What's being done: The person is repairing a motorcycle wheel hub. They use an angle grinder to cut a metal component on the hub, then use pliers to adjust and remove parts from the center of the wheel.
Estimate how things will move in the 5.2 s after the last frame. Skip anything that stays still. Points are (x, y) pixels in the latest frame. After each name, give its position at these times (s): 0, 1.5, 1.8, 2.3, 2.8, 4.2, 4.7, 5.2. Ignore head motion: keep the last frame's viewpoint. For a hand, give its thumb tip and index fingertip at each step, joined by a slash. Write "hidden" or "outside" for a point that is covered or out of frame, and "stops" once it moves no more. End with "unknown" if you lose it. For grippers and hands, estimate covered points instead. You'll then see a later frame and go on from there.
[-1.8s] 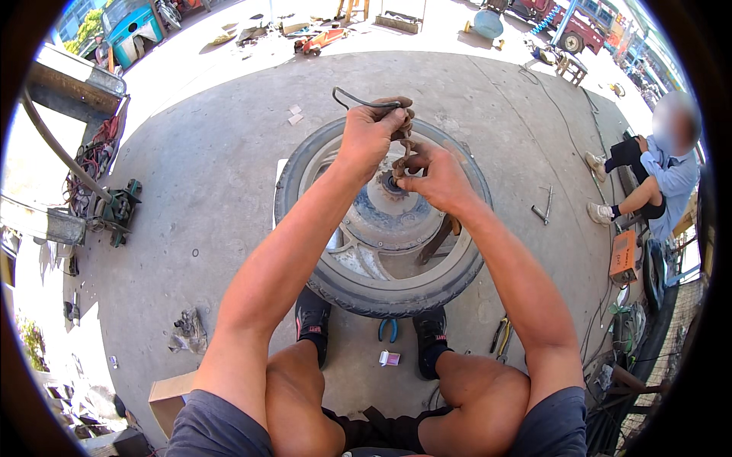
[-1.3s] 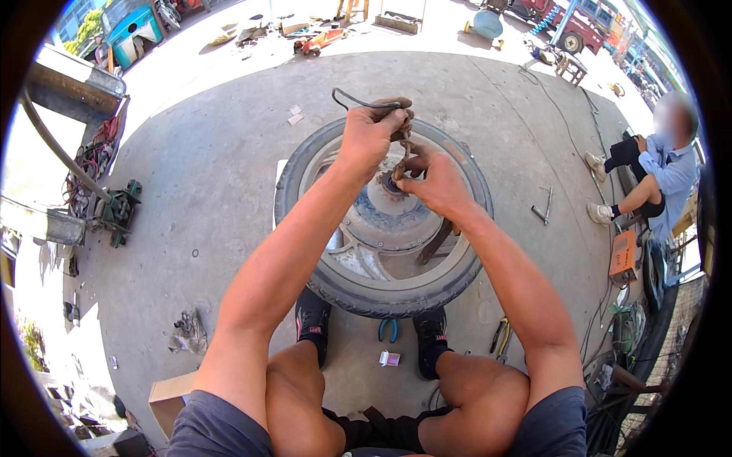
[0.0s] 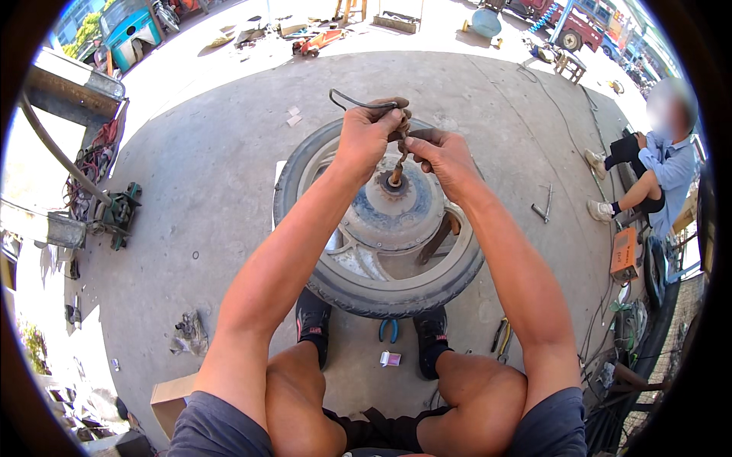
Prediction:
right hand: (408, 143)/(407, 144) (397, 177)/(399, 168) stops

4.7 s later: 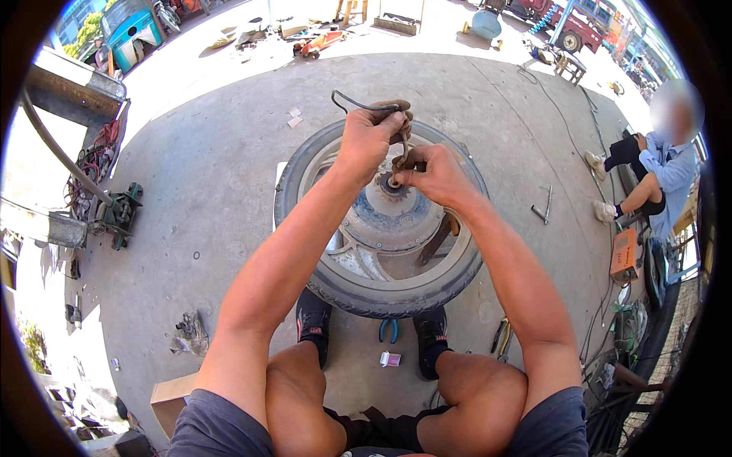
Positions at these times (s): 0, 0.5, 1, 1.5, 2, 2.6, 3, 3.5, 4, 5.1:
black motor cable with threaded nuts and washers: (398, 112) (396, 112) (396, 112) (397, 113) (403, 143) (398, 135) (386, 145) (397, 117) (385, 116) (381, 120)
yellow and black pliers: (501, 334) (501, 334) (501, 334) (501, 334) (501, 334) (501, 334) (501, 334) (506, 323) (503, 318) (546, 265)
left hand: (401, 114)/(407, 107) (401, 113)/(407, 107) (402, 114)/(407, 107) (402, 116)/(408, 108) (399, 98)/(403, 91) (394, 93)/(396, 86) (382, 88)/(384, 81) (389, 110)/(396, 102) (382, 115)/(385, 106) (383, 142)/(385, 111)
right hand: (400, 179)/(400, 171) (398, 182)/(398, 172) (398, 180)/(398, 172) (399, 181)/(398, 172) (395, 173)/(397, 164) (387, 173)/(391, 164) (495, 160)/(502, 160) (497, 334)/(503, 332) (493, 334)/(500, 332) (539, 285)/(532, 270)

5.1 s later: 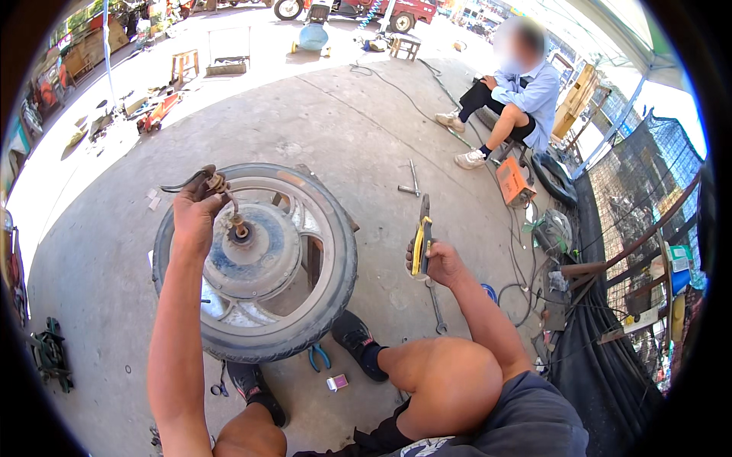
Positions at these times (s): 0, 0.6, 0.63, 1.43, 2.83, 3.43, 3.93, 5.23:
yellow and black pliers: (422, 234) (321, 216) (319, 216) (301, 237) (272, 239) (272, 229) (269, 237) (270, 237)
left hand: (219, 198)/(213, 168) (219, 211)/(212, 168) (219, 211)/(212, 168) (228, 209)/(216, 167) (237, 212)/(220, 166) stops
right hand: (427, 254)/(414, 244) (333, 253)/(339, 224) (332, 252)/(340, 223) (327, 269)/(333, 231) (313, 265)/(311, 221) (315, 253)/(312, 212) (316, 258)/(311, 217) (318, 260)/(311, 217)

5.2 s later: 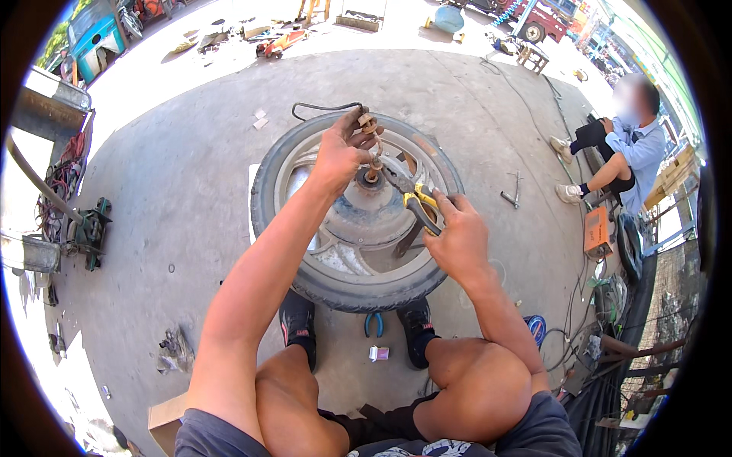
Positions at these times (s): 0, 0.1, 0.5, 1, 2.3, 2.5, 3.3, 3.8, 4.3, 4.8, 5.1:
yellow and black pliers: (413, 193) (417, 192) (424, 183) (425, 186) (401, 209) (400, 209) (388, 217) (383, 217) (388, 194) (386, 189) (380, 186)
left hand: (372, 159)/(367, 111) (373, 158)/(368, 110) (372, 159)/(368, 110) (373, 160)/(367, 112) (361, 160)/(358, 111) (361, 157)/(359, 111) (350, 103)/(361, 106) (343, 96)/(367, 109) stops
right hand: (434, 232)/(443, 190) (433, 231)/(444, 190) (435, 227)/(448, 186) (434, 231)/(443, 191) (396, 238)/(390, 239) (394, 237)/(388, 239) (382, 239)/(375, 252) (392, 227)/(378, 250) (392, 204)/(381, 225) (389, 197)/(381, 219) (378, 197)/(374, 220)

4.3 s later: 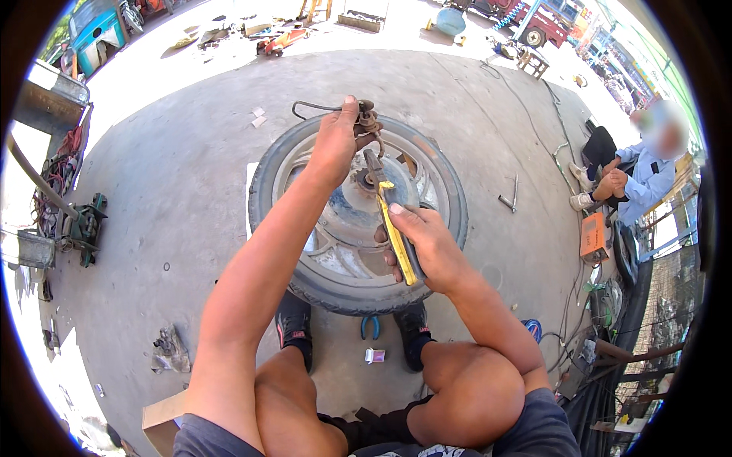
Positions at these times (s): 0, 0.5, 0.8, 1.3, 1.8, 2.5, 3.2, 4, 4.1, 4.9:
yellow and black pliers: (388, 197) (386, 191) (380, 188) (376, 186) (404, 191) (420, 182) (419, 184) (423, 195) (418, 197) (416, 190)
left hand: (348, 95)/(371, 110) (345, 96)/(372, 108) (346, 96)/(372, 107) (340, 97)/(369, 105) (360, 119)/(368, 106) (369, 159)/(366, 107) stops
right hand: (393, 206)/(380, 228) (389, 199)/(381, 221) (379, 199)/(373, 223) (373, 199)/(368, 222) (404, 225)/(408, 203) (426, 215)/(438, 181) (424, 219)/(437, 183) (424, 232)/(442, 194) (420, 236)/(438, 196) (419, 228)/(437, 191)

